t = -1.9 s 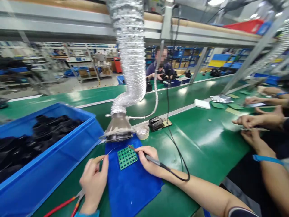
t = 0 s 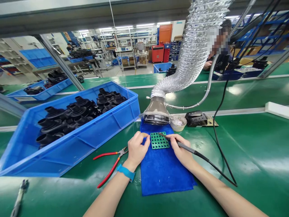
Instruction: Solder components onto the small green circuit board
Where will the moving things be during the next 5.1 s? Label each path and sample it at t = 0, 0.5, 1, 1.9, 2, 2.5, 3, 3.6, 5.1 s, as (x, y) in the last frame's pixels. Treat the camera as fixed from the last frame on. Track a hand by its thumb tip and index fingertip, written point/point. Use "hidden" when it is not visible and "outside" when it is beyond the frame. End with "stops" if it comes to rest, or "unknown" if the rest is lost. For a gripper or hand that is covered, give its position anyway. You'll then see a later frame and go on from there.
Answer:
grey corded soldering iron: (182, 145) (184, 146) (185, 145) (206, 143) (208, 145) (205, 148) (186, 150) (184, 150) (184, 150)
left hand: (148, 135)/(149, 137) (152, 138)/(152, 139) (150, 137)/(152, 138) (148, 136)/(150, 137) (147, 135)/(147, 136) (150, 137)/(146, 141) (147, 136)/(147, 138) (150, 138)/(152, 141) (153, 139)/(155, 139)
right hand: (171, 136)/(166, 138) (172, 137)/(167, 138) (172, 136)/(167, 138) (198, 132)/(190, 131) (200, 132)/(193, 128) (193, 136)/(185, 134) (175, 140)/(169, 141) (173, 140)/(168, 141) (174, 141)/(168, 142)

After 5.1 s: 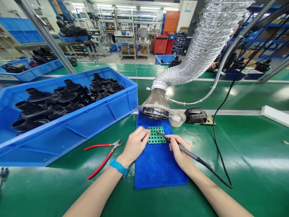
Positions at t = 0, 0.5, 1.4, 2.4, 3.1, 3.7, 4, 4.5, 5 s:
grey corded soldering iron: (182, 147) (182, 147) (182, 147) (198, 145) (183, 147) (187, 148) (186, 149) (183, 150) (183, 149)
left hand: (149, 133)/(152, 134) (151, 135)/(152, 138) (148, 132)/(151, 133) (146, 132)/(148, 133) (144, 131)/(144, 135) (146, 133)/(148, 135) (147, 133)/(148, 137) stops
right hand: (172, 137)/(165, 138) (171, 137)/(165, 138) (172, 137)/(166, 138) (189, 131)/(181, 127) (172, 136)/(165, 137) (178, 136)/(170, 137) (176, 138)/(168, 139) (173, 138)/(166, 141) (174, 138)/(166, 139)

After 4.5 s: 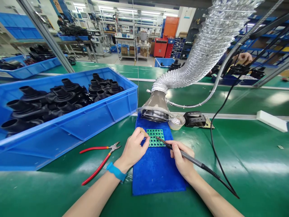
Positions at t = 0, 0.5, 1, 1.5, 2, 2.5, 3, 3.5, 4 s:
grey corded soldering iron: (183, 154) (183, 154) (182, 154) (182, 157) (183, 155) (184, 154) (188, 154) (195, 146) (192, 162)
thin silver solder wire: (149, 137) (150, 137) (152, 137) (154, 138) (152, 135) (147, 134) (146, 133) (148, 131) (147, 135)
left hand: (147, 137)/(147, 142) (148, 137)/(148, 140) (151, 137)/(151, 140) (153, 140)/(154, 142) (150, 138)/(151, 138) (145, 136)/(145, 137) (144, 135)/(144, 135) (146, 132)/(146, 134) (145, 133)/(141, 141)
right hand: (173, 142)/(165, 144) (174, 142)/(165, 143) (173, 142)/(164, 143) (172, 145)/(164, 145) (173, 143)/(165, 144) (173, 142)/(165, 144) (178, 141)/(169, 143) (188, 132)/(183, 127) (184, 147)/(172, 147)

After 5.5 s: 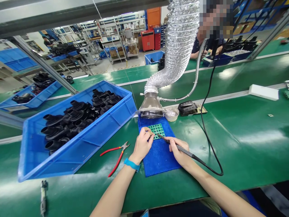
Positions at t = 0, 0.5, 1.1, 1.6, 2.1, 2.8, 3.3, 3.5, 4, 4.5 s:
grey corded soldering iron: (178, 147) (181, 148) (182, 129) (182, 150) (180, 151) (180, 153) (185, 155) (184, 154) (179, 150) (175, 137)
thin silver solder wire: (154, 134) (150, 132) (150, 131) (152, 133) (154, 135) (154, 135) (153, 134) (157, 137) (162, 141) (138, 126)
left hand: (153, 134)/(154, 135) (149, 132)/(150, 133) (148, 132)/(147, 134) (151, 133)/(150, 137) (154, 135)/(153, 138) (152, 135)/(153, 136) (152, 135)/(153, 136) (156, 138)/(157, 140) (159, 140)/(157, 143) (137, 126)/(137, 129)
right hand: (170, 138)/(164, 139) (174, 138)/(166, 139) (177, 122)/(173, 118) (174, 141)/(166, 141) (171, 142)/(164, 142) (171, 144)/(165, 143) (175, 145)/(167, 145) (175, 144)/(169, 140) (169, 142)/(167, 143) (166, 129)/(160, 132)

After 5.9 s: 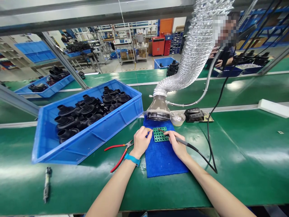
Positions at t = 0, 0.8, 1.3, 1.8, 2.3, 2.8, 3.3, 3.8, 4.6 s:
grey corded soldering iron: (177, 139) (181, 138) (196, 136) (182, 146) (176, 140) (178, 139) (180, 140) stops
right hand: (169, 131)/(164, 135) (173, 129)/(167, 135) (190, 123)/(183, 123) (174, 137)/(167, 137) (169, 130)/(163, 133) (170, 130)/(164, 134) (172, 131)/(165, 135) stops

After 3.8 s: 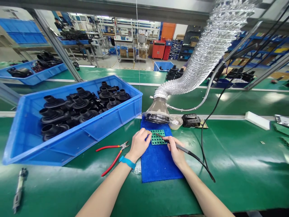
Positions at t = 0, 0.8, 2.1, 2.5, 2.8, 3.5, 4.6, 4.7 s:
grey corded soldering iron: (177, 145) (178, 146) (176, 149) (176, 148) (177, 148) (200, 147) (178, 152) (178, 152)
left hand: (151, 133)/(151, 136) (150, 133)/(151, 134) (150, 134)/(152, 136) (152, 134)/(153, 137) (151, 134)/(152, 136) (147, 132)/(144, 135) (149, 133)/(148, 137) (149, 134)/(148, 137)
right hand: (169, 135)/(163, 139) (170, 136)/(163, 140) (170, 138)/(162, 140) (169, 138)/(161, 141) (170, 138)/(162, 141) (196, 135)/(185, 132) (171, 141)/(163, 144) (171, 141)/(163, 144)

